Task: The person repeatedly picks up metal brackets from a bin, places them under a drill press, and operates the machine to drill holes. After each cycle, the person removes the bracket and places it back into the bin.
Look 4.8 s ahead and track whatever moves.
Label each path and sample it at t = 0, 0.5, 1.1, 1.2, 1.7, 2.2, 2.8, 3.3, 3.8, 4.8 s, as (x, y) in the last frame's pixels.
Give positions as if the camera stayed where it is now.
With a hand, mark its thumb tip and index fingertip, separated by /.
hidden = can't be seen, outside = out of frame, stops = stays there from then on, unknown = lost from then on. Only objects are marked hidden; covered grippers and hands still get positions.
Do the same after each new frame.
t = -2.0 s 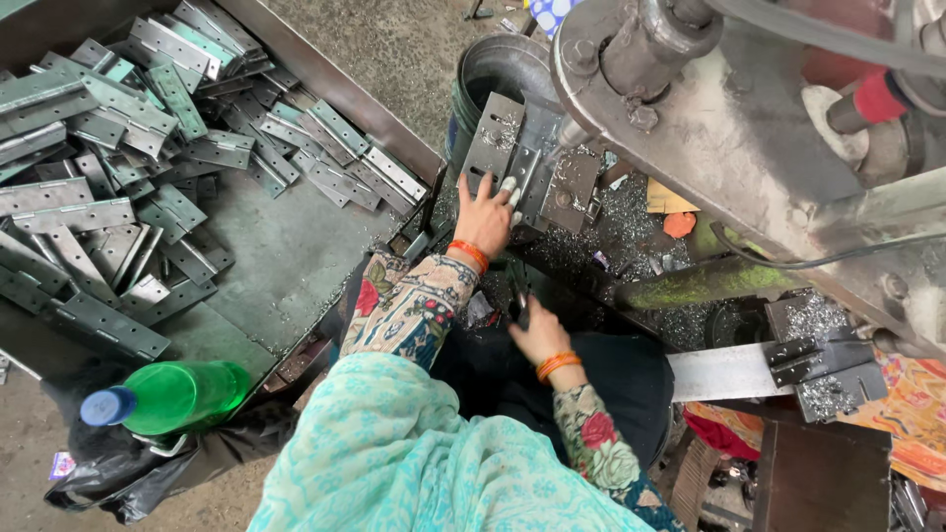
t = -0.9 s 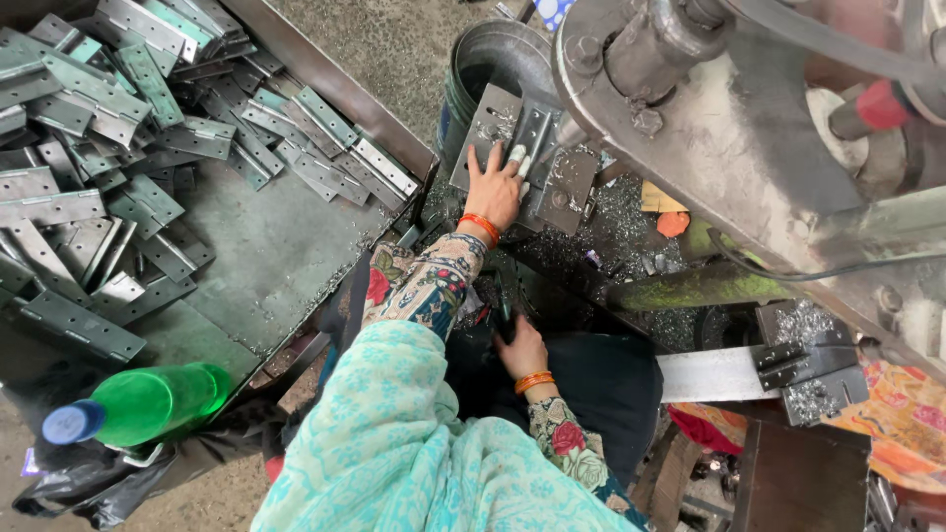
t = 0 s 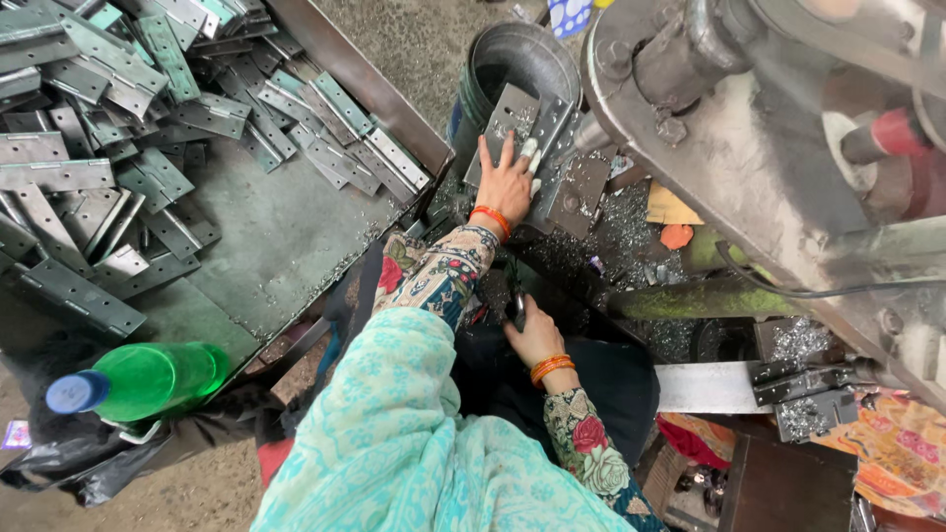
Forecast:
drill press lever handle: (516, 303) (510, 317) (515, 294) (515, 291) (514, 293) (501, 295) (500, 288) (512, 290) (499, 315) (511, 311)
steel hinge bracket: (392, 164) (392, 164) (384, 168) (390, 162) (388, 169) (493, 184) (520, 201) (543, 167) (546, 149) (543, 172)
left hand: (536, 182)/(526, 172) (536, 176)/(530, 167) (384, 187)/(384, 172) (389, 188)/(392, 177) (388, 190)/(390, 186) (444, 195)/(459, 189) (480, 245)/(510, 212) (485, 227)/(520, 212) (498, 226)/(527, 201) (517, 198)/(518, 182)
right hand: (507, 323)/(527, 295) (498, 328)/(518, 300) (508, 317)/(526, 288) (509, 317)/(527, 287) (507, 318)/(525, 285) (492, 320)/(514, 288) (491, 320)/(512, 293) (501, 315)/(524, 280) (490, 333)/(513, 308) (499, 329)/(521, 298)

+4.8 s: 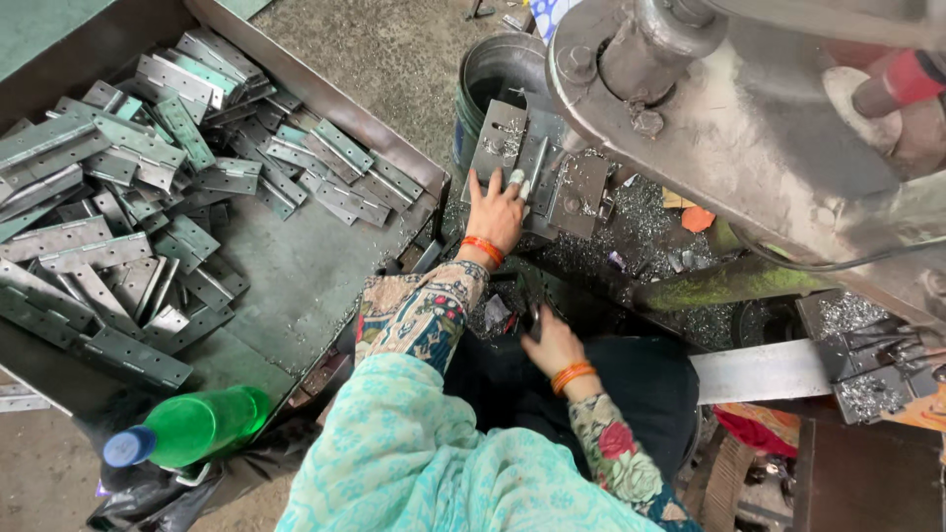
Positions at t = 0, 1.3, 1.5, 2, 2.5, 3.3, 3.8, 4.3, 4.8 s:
drill press lever handle: (531, 315) (527, 320) (525, 312) (537, 292) (536, 281) (536, 281) (530, 311) (534, 290) (529, 310)
steel hinge bracket: (537, 173) (546, 140) (540, 135) (526, 199) (521, 204) (527, 188) (530, 184) stops
left hand: (519, 202)/(519, 186) (526, 179)/(523, 165) (524, 179)/(519, 167) (513, 247)/(509, 234) (516, 222)/(509, 208) (523, 228)/(511, 206) (512, 223)/(512, 206) (513, 225)/(513, 207) (519, 218)/(513, 207)
right hand: (521, 334)/(539, 300) (514, 342)/(535, 321) (516, 332)/(537, 307) (529, 314)/(544, 291) (551, 279)/(565, 254) (532, 240)/(530, 227) (520, 333)/(540, 295) (528, 318)/(547, 282) (518, 330)/(539, 300)

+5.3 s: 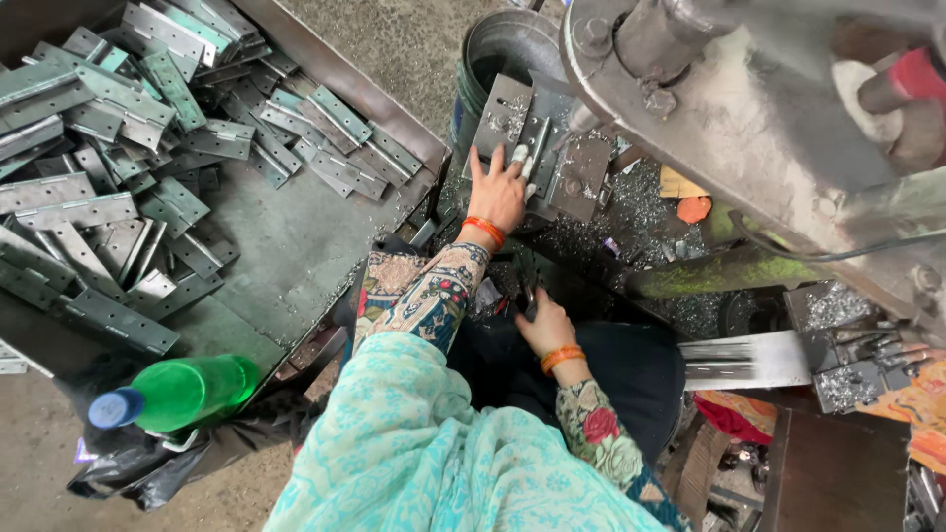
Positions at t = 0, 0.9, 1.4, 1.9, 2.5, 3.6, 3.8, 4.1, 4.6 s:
drill press lever handle: (526, 296) (526, 288) (518, 306) (525, 283) (529, 297) (530, 267) (529, 268) (530, 269) (522, 270)
steel hinge bracket: (538, 152) (536, 145) (543, 131) (534, 128) (542, 108) stops
steel hinge bracket: hidden hidden hidden hidden hidden (336, 212) (329, 232) (330, 231) (329, 220)
left hand: (525, 188)/(517, 180) (518, 183)/(517, 176) (528, 175)/(526, 168) (527, 178)/(519, 165) (520, 163)/(511, 147) (352, 259)/(347, 243) (332, 272)/(322, 268) (325, 260)/(294, 231) (331, 217)/(326, 192)
right hand: (515, 315)/(535, 286) (514, 310)/(534, 282) (509, 321)/(532, 287) (520, 304)/(539, 275) (518, 314)/(538, 280) (524, 290)/(542, 260) (525, 292)/(542, 261) (524, 294)/(544, 259) (514, 297)/(531, 268)

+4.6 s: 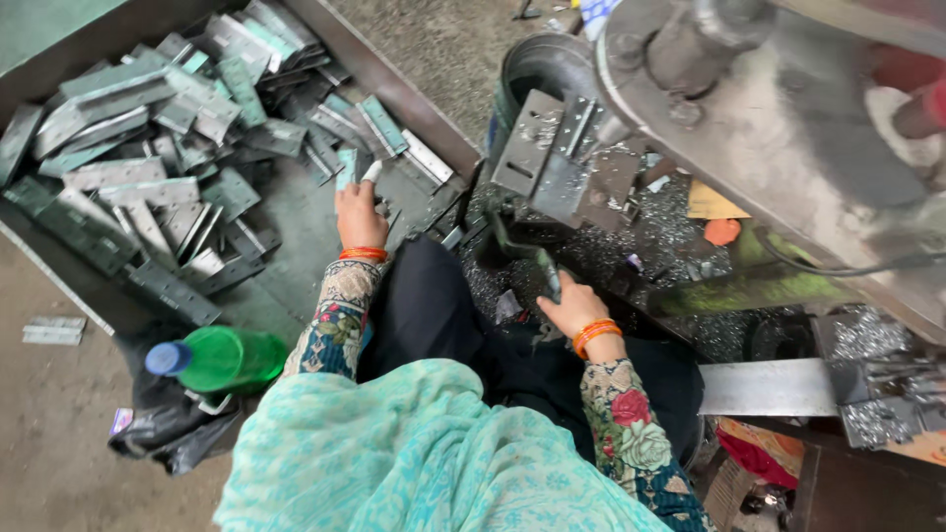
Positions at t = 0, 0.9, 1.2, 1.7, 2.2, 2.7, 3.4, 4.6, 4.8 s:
drill press lever handle: (548, 276) (552, 282) (539, 311) (549, 278) (546, 294) (542, 304) (537, 312) (537, 307) (549, 285)
steel hinge bracket: (372, 211) (563, 180) (567, 174) (563, 175) (568, 160) (568, 161) (568, 157) (571, 146) (571, 146)
left hand: (374, 209)/(373, 185) (542, 214)/(536, 208) (540, 209)/(541, 199) (543, 214)/(540, 204) (544, 197)/(546, 187) (549, 194)/(548, 182) (547, 198)/(544, 192) (552, 191)/(550, 184) (557, 187)/(553, 173)
right hand: (539, 300)/(558, 275) (540, 299)/(564, 268) (526, 319)/(555, 290) (540, 297)/(561, 276) (535, 315)/(555, 291) (530, 317)/(551, 293) (524, 322)/(551, 290) (528, 322)/(550, 292) (540, 306)/(559, 283)

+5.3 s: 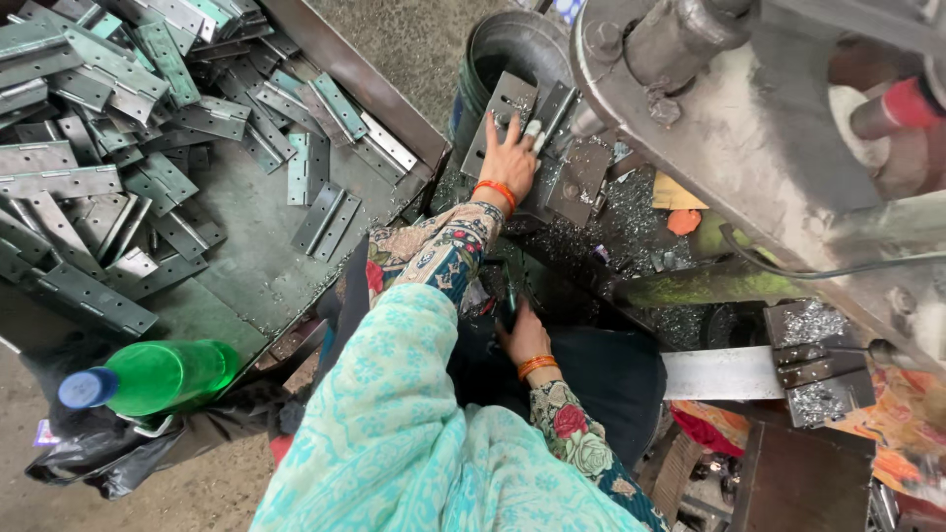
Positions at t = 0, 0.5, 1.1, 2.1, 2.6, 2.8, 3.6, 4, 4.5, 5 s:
drill press lever handle: (507, 306) (527, 281) (540, 270) (528, 260) (512, 309) (516, 299) (523, 284) (509, 313) (523, 283) (518, 294)
steel hinge bracket: (551, 118) (537, 185) (535, 199) (531, 176) (532, 173) (534, 168) (536, 156) (537, 154) (542, 146) (543, 139)
left hand: (534, 164)/(527, 159) (513, 232)/(504, 224) (513, 215)/(521, 195) (515, 224)/(507, 196) (517, 215)/(512, 197) (515, 208)/(513, 194) (524, 195)/(513, 189) (522, 191)/(516, 181) (526, 185)/(525, 177) (519, 190)/(519, 181)
right hand: (500, 325)/(522, 292) (517, 300)/(536, 276) (534, 276)/(555, 249) (527, 248)/(539, 217) (502, 331)/(526, 295) (504, 321)/(529, 281) (511, 305)/(533, 275) (498, 327)/(525, 297) (514, 307)/(533, 275) (507, 313)/(529, 279)

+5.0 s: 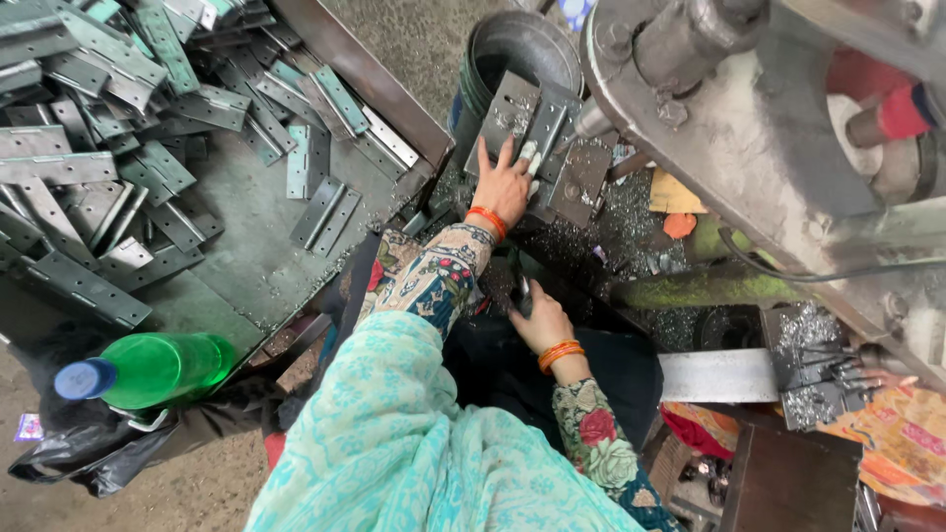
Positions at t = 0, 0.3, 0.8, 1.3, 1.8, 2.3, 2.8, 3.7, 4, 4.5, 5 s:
drill press lever handle: (522, 291) (526, 284) (519, 293) (509, 316) (516, 291) (515, 269) (518, 261) (516, 264) (522, 267) (513, 272) (505, 284)
steel hinge bracket: (325, 216) (325, 216) (325, 216) (325, 216) (325, 216) (337, 217) (338, 236) (524, 177) (555, 177) (562, 163) (559, 163)
steel hinge bracket: (307, 161) (307, 161) (307, 161) (307, 161) (307, 161) (299, 164) (328, 162) stops
left hand: (523, 187)/(524, 179) (524, 189)/(526, 181) (530, 189)/(523, 180) (533, 177)/(531, 168) (414, 163)/(409, 142) (323, 231)/(291, 195) (320, 240)/(273, 213) (471, 169)/(472, 123) (502, 224)/(501, 192) (499, 205)/(507, 189) (499, 205)/(501, 197)
right hand: (511, 309)/(533, 276) (517, 307)/(537, 277) (507, 309)/(529, 277) (497, 327)/(522, 294) (506, 315)/(526, 286) (506, 291)/(526, 264) (507, 289)/(525, 273) (505, 288)/(523, 263) (510, 290)/(529, 264) (504, 306)/(526, 274) (495, 309)/(519, 279)

